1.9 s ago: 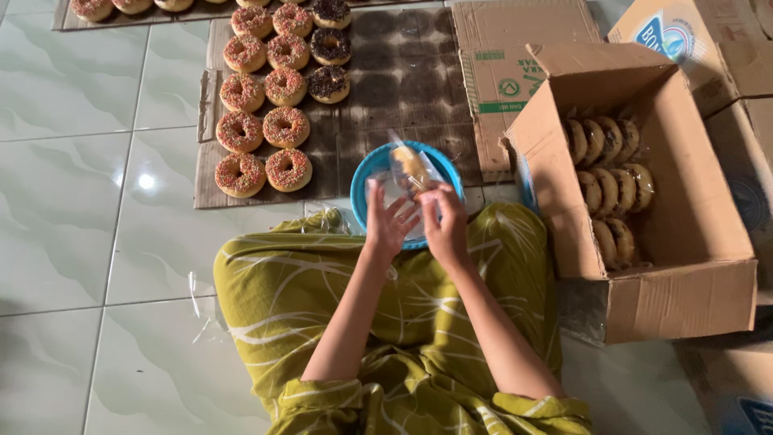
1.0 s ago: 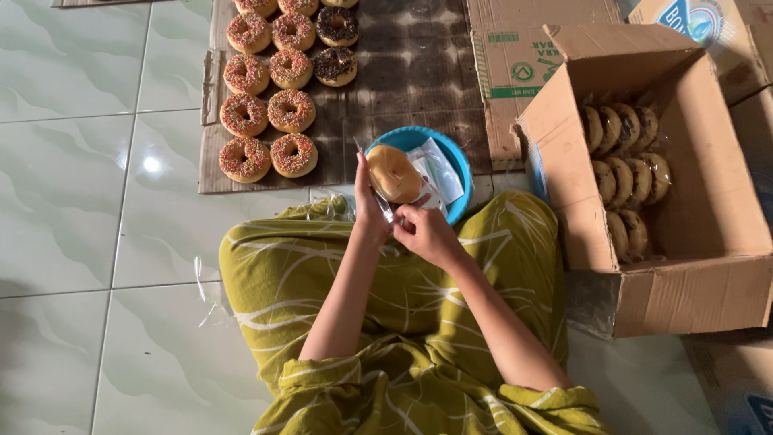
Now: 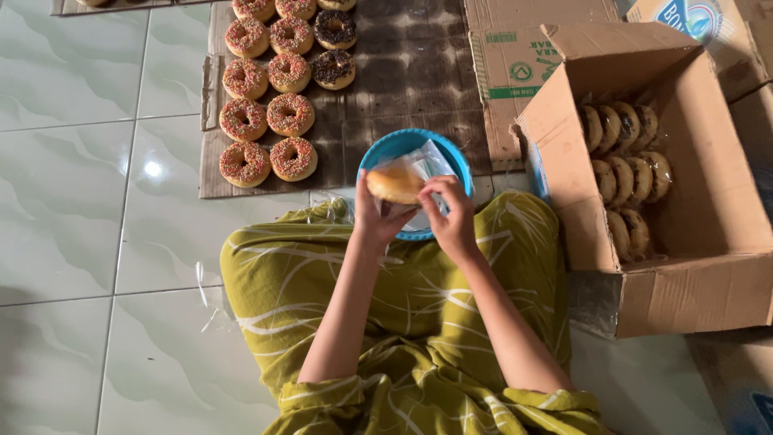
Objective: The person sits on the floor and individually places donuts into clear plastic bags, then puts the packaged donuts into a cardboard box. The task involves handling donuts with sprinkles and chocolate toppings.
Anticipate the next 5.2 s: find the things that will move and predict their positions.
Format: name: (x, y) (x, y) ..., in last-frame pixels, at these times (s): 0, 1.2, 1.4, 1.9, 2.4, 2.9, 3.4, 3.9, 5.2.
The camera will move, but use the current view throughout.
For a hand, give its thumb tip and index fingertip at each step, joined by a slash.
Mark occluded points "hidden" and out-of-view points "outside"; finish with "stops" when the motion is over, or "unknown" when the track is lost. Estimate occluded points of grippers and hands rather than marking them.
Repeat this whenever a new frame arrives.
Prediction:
chocolate donut in clear plastic bag: (396, 185) (407, 206) (407, 202) (408, 202) (431, 213) (395, 176) (728, 149) (651, 225) (673, 235)
left hand: (361, 175)/(391, 174) (371, 171)/(370, 175) (375, 171)/(371, 174) (374, 177)/(371, 182) (425, 213)/(429, 189) (373, 174)/(377, 167) (402, 192)/(400, 184) (423, 191)/(426, 187) (411, 202)/(412, 204)
right hand: (421, 195)/(426, 191) (444, 192)/(439, 183) (446, 189)/(438, 178) (443, 186)/(439, 185) (461, 174)/(461, 181) (427, 185)/(417, 193) (696, 159)/(725, 168) (651, 212)/(658, 212) (463, 188)/(468, 186)

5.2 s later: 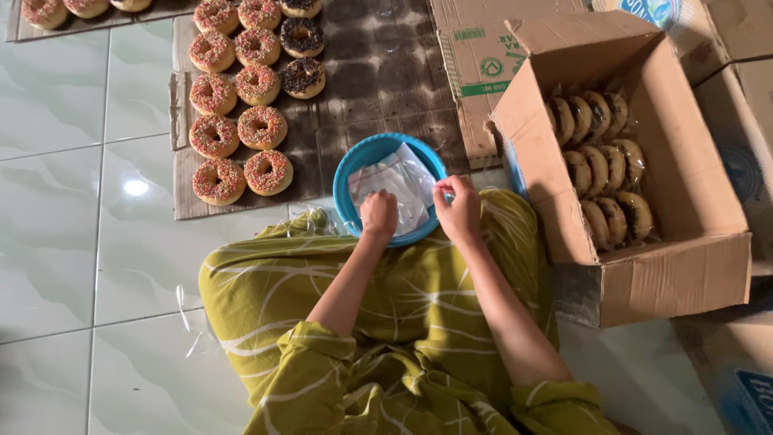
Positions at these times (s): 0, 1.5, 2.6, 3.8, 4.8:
clear plastic bag: (393, 187) (392, 202) (389, 204) (397, 208) (356, 206)
left hand: (388, 204)/(389, 206) (366, 185)/(365, 175) (381, 199)/(384, 202) (416, 231)/(420, 220) (327, 181)/(349, 160)
right hand: (435, 186)/(440, 185) (408, 185)/(417, 183) (401, 202)/(398, 183) (416, 195)/(378, 215) (320, 251)/(321, 191)

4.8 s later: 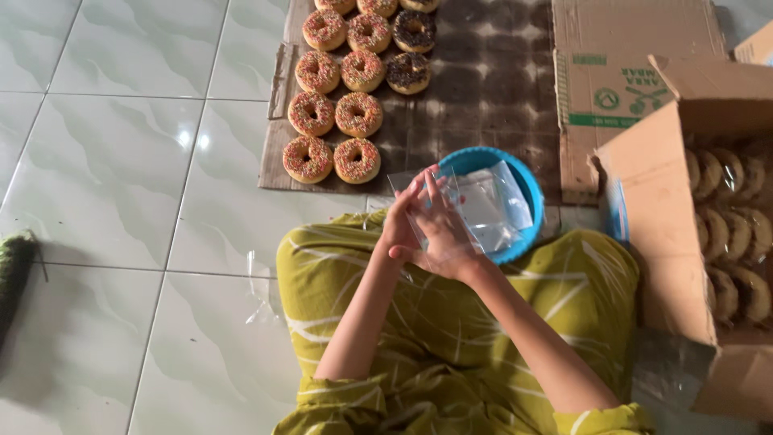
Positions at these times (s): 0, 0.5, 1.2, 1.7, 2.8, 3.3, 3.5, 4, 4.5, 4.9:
chocolate sprinkle donut: (408, 74) (408, 74) (414, 82) (414, 84) (463, 201) (459, 191) (429, 183) (464, 189) (433, 187) (452, 197)
clear plastic bag: (435, 215) (382, 156) (362, 140) (359, 145) (446, 192) (457, 193) (425, 185) (463, 188) (431, 193) (449, 201)
left hand: (412, 184)/(435, 165) (347, 127)/(359, 120) (317, 122)/(337, 116) (314, 126)/(334, 120) (433, 190)/(432, 167) (451, 201)/(455, 191) (430, 191)/(428, 179) (454, 203)/(446, 198) (386, 181)/(433, 171) (412, 181)/(450, 179)
right hand: (392, 254)/(401, 192) (406, 206)/(407, 199) (416, 108)/(447, 57) (414, 99)/(448, 66) (462, 238)/(513, 178) (469, 225)/(519, 179) (504, 205)/(505, 188) (495, 205)/(491, 207) (449, 247)/(446, 228) (448, 261)/(451, 259)

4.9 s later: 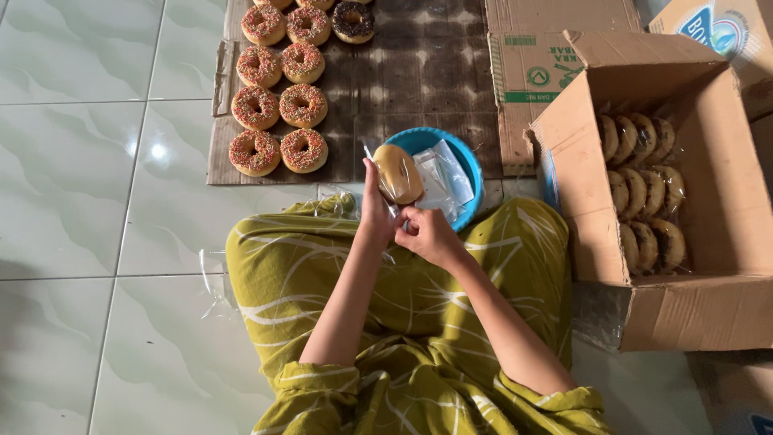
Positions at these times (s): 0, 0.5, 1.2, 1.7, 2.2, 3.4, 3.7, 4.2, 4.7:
chocolate sprinkle donut: (397, 174) (366, 172) (426, 199) (430, 210) (421, 202) (442, 203) (439, 207) (430, 201) (413, 175)
clear plastic bag: (396, 179) (364, 176) (425, 199) (430, 207) (421, 199) (439, 201) (439, 207) (430, 201) (413, 175)
left hand: (361, 162)/(399, 160) (325, 169)/(361, 158) (396, 175)/(390, 177) (402, 177)/(414, 177) (385, 162)/(388, 168) (389, 168)/(392, 178) (412, 181)/(428, 184) (400, 173)/(416, 180) (367, 170)/(385, 164)
right hand: (397, 232)/(401, 231) (439, 193)/(444, 204) (448, 181)/(450, 184) (458, 182)/(458, 182) (457, 188)/(456, 180) (471, 170)/(468, 176) (468, 170)/(462, 175) (458, 172)/(449, 179) (438, 174)/(427, 174)

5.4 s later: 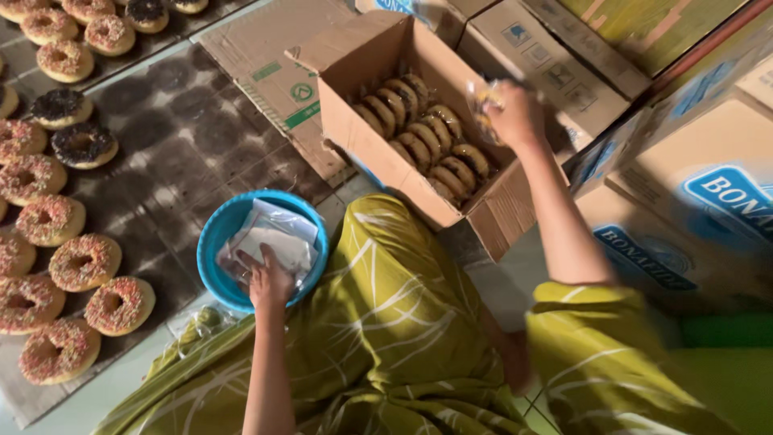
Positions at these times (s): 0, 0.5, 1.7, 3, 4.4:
chocolate sprinkle donut: (490, 109) hidden (492, 170) stops
clear plastic bag: (488, 109) hidden (494, 170) stops
clear plastic bag: (268, 245) (268, 245) (266, 259) (296, 285) (270, 272)
left hand: (298, 267)/(260, 243) (300, 269)/(266, 242) (246, 264)/(239, 267) (241, 250)/(252, 268) (217, 262)/(224, 237)
right hand: (485, 103)/(495, 90) (475, 136)/(473, 137) (274, 241)/(265, 235) (270, 244)/(273, 260) (228, 334)/(207, 277)

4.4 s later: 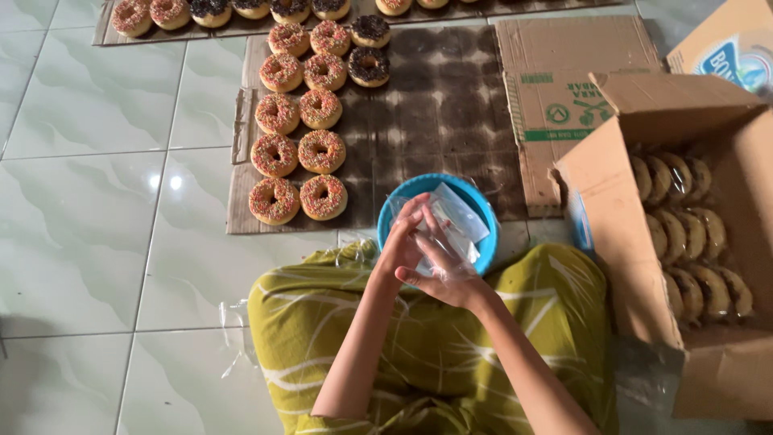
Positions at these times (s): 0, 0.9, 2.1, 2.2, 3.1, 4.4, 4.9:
chocolate sprinkle donut: (368, 66) (368, 66) (409, 195) (420, 210) (415, 243) (401, 229) (436, 220)
clear plastic bag: (437, 245) (340, 179) (367, 182) (367, 184) (396, 217) (398, 212) (427, 203)
left hand: (416, 214)/(425, 196) (282, 154)/(306, 146) (305, 175)/(321, 166) (301, 182)/(316, 173) (385, 221)/(377, 198) (408, 239)/(403, 221) (397, 224)/(395, 221)
right hand: (400, 276)/(405, 221) (375, 112)/(405, 64) (438, 215)/(459, 162) (445, 228)/(468, 170) (427, 268)/(465, 211) (450, 243)/(439, 242) (439, 250)/(442, 248)

